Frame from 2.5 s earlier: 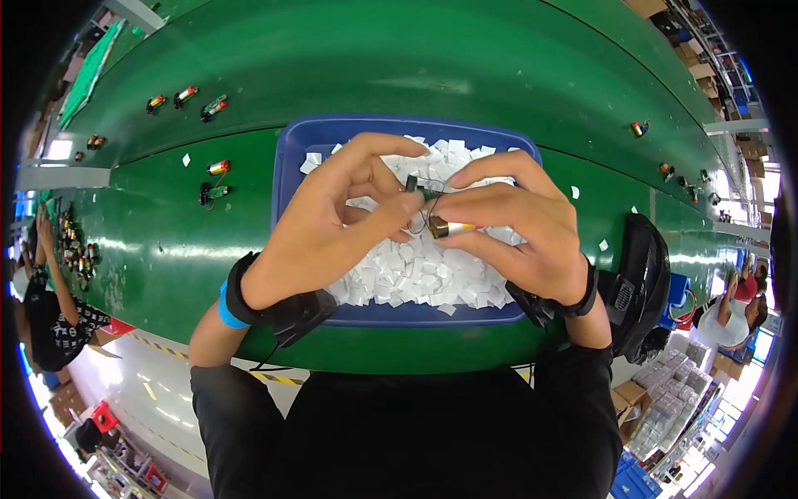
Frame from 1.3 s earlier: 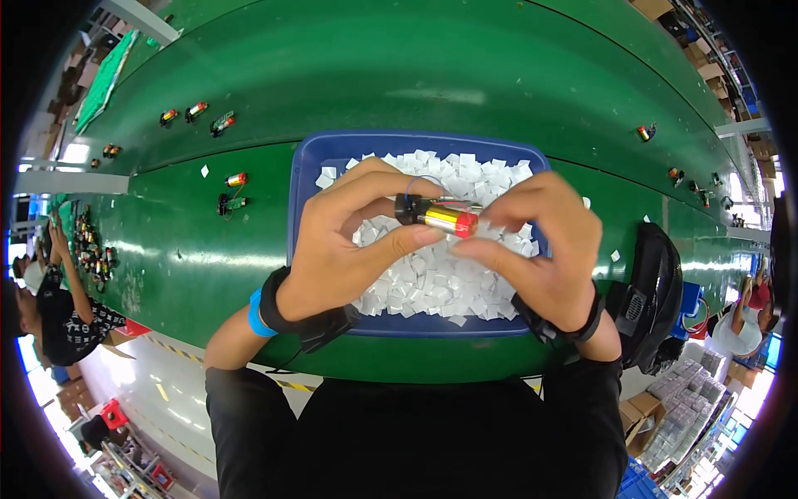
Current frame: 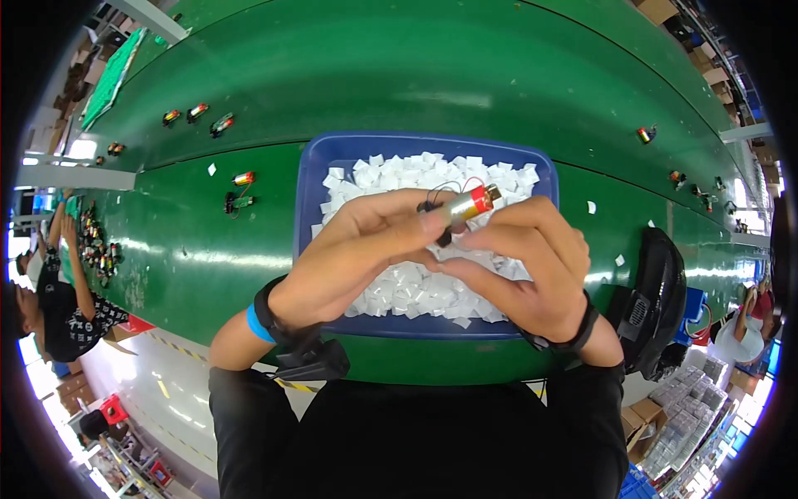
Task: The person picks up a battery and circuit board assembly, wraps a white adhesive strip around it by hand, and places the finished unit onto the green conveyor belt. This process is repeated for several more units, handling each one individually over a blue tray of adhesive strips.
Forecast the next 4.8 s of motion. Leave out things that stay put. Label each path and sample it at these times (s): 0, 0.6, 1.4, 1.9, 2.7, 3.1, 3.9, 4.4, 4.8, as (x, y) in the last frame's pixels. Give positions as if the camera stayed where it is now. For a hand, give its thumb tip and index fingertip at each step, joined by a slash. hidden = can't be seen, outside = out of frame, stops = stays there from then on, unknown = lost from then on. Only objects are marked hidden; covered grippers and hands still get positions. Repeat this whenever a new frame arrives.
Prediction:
battery and circuit board assembly: (461, 208) (465, 212) (397, 71) (333, 71) stops
battery and circuit board assembly: (646, 135) (646, 135) (646, 135) (638, 133) (448, 201) (475, 168) (451, 183) (466, 209) (475, 206)
left hand: (437, 220)/(463, 202) (443, 227)/(456, 204) (388, 63)/(388, 66) (332, 58)/(341, 54) (422, 200)/(434, 172) (439, 206)/(445, 192) (450, 224)/(452, 196) (453, 222)/(453, 212) (451, 218)/(456, 191)
right hand: (455, 253)/(472, 236) (481, 238)/(477, 232) (584, 83)/(593, 71) (642, 118)/(655, 124) (481, 220)/(478, 203) (499, 204)/(503, 190) (482, 212)/(483, 198) (484, 220)/(476, 174) (484, 218)/(489, 192)

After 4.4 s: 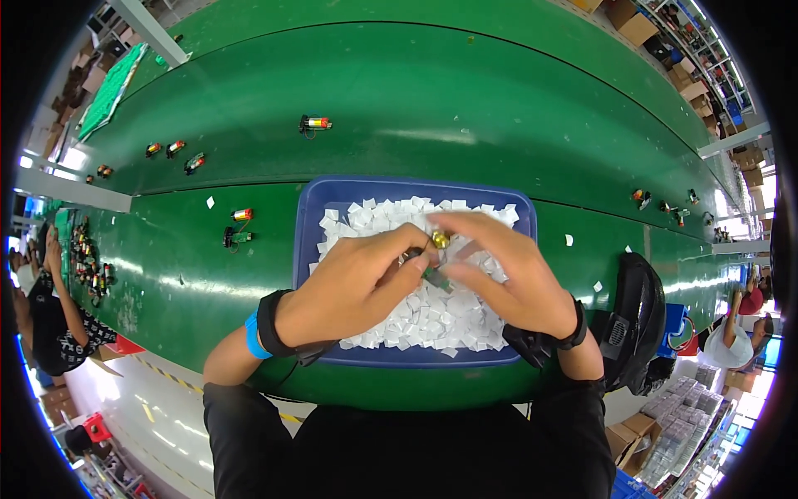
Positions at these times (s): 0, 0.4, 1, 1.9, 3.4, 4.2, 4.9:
battery and circuit board assembly: (431, 256) (440, 252) (439, 268) (440, 254) (461, 250) (462, 263) (381, 119)
left hand: (422, 265)/(423, 255) (421, 260)/(425, 237) (427, 259)/(438, 254) (433, 231)/(442, 227) (456, 268)/(461, 227) (472, 272)/(469, 265) (395, 127)/(376, 130)
right hand: (450, 262)/(442, 222) (451, 260)/(455, 236) (456, 278)/(455, 273) (463, 272)/(464, 259) (475, 271)/(476, 250) (469, 284)/(469, 245) (567, 125)/(575, 115)

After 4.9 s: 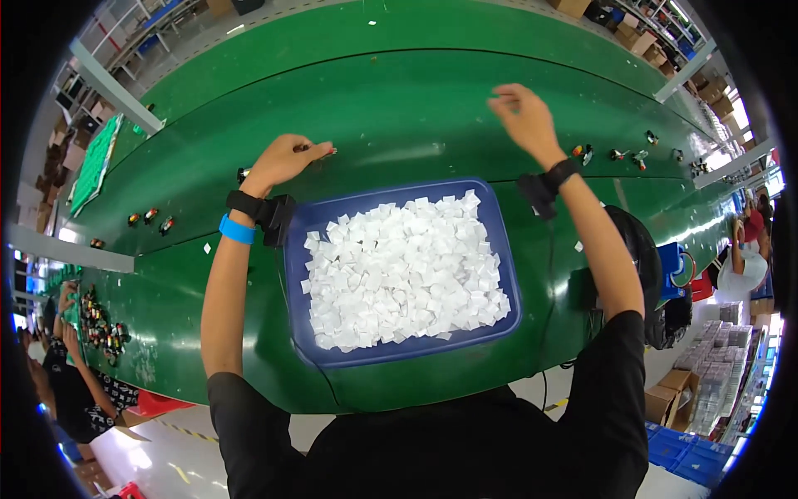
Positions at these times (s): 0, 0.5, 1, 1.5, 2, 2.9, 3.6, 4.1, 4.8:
battery and circuit board assembly: (314, 148) (279, 155) stops
battery and circuit board assembly: (582, 153) (592, 155) (473, 112) (392, 238) (400, 246) (402, 226) (407, 231) (407, 262) (407, 251)
left hand: (327, 152)/(314, 159) (319, 181)/(327, 181) (339, 204)/(335, 191) (383, 259)/(375, 244) (388, 254)/(388, 268) (401, 257)/(396, 242) (389, 249)/(390, 231) (393, 257)/(398, 239) (405, 274)/(416, 242)
right hand: (493, 102)/(500, 90) (591, 151)/(604, 161) (479, 120)/(483, 113) (406, 250)/(414, 238) (425, 266)/(429, 263) (422, 247)/(430, 236) (429, 247)/(427, 221) (426, 273)/(420, 256) (435, 264)/(424, 250)

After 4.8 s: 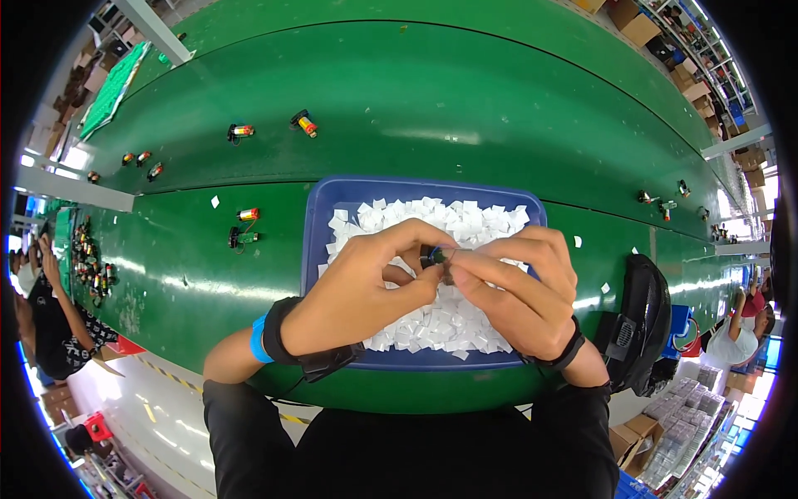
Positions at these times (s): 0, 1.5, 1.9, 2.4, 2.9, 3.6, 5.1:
battery and circuit board assembly: (438, 261) (463, 263) (433, 243) (437, 251) (449, 220) (358, 128) (301, 161)
left hand: (433, 287)/(452, 254) (447, 275)/(472, 243) (448, 273)/(454, 228) (455, 274)/(457, 224) (459, 247)/(460, 207) (367, 138)/(365, 118) (420, 206)/(401, 216)
right hand: (470, 286)/(466, 271) (469, 272)/(488, 271) (479, 281)/(489, 254) (462, 321)/(473, 252) (489, 299)/(491, 239) (490, 270)/(482, 237) (503, 242)/(516, 228)

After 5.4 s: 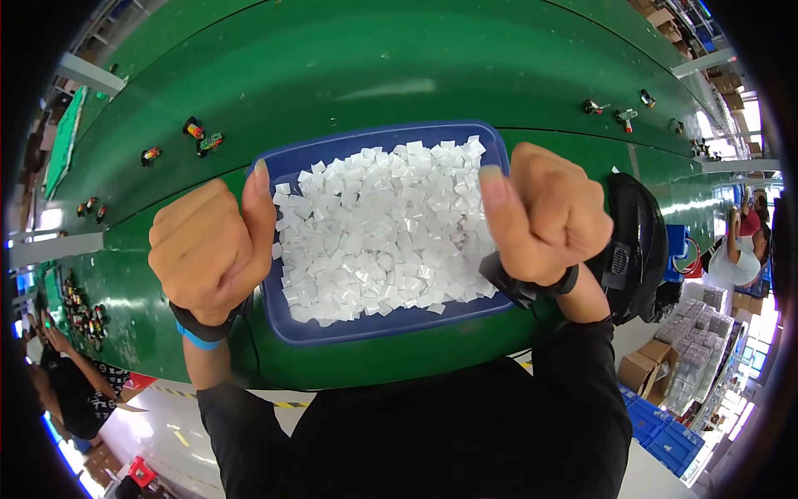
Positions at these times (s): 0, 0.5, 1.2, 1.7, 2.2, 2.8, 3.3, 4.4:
left hand: (259, 169)/(226, 248) (224, 274)/(217, 356) (393, 484)/(330, 457) (409, 460)/(340, 444) (445, 431)/(370, 435) (458, 432)/(395, 433) (453, 416)/(394, 416) (455, 325)/(465, 294)
right hand: (489, 184)/(540, 234) (555, 283)/(576, 309) (503, 467)/(541, 427) (500, 470)/(533, 423) (485, 471)/(523, 425) (467, 479)/(504, 429) (455, 466)/(494, 432) (466, 82)/(523, 134)

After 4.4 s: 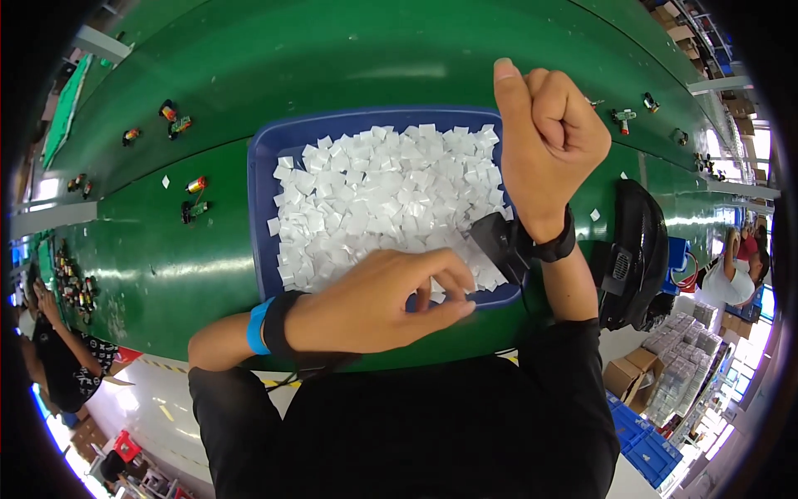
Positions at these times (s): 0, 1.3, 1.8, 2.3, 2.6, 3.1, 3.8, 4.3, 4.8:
left hand: (458, 319)/(470, 288) (486, 263)/(482, 228) (490, 266)/(485, 226) (490, 268)/(485, 218) (490, 267)/(486, 208) (490, 277)/(486, 216) stops
right hand: (495, 72)/(547, 133) (437, 33)/(493, 77) (437, 30)/(496, 80) (433, 28)/(500, 84) unknown

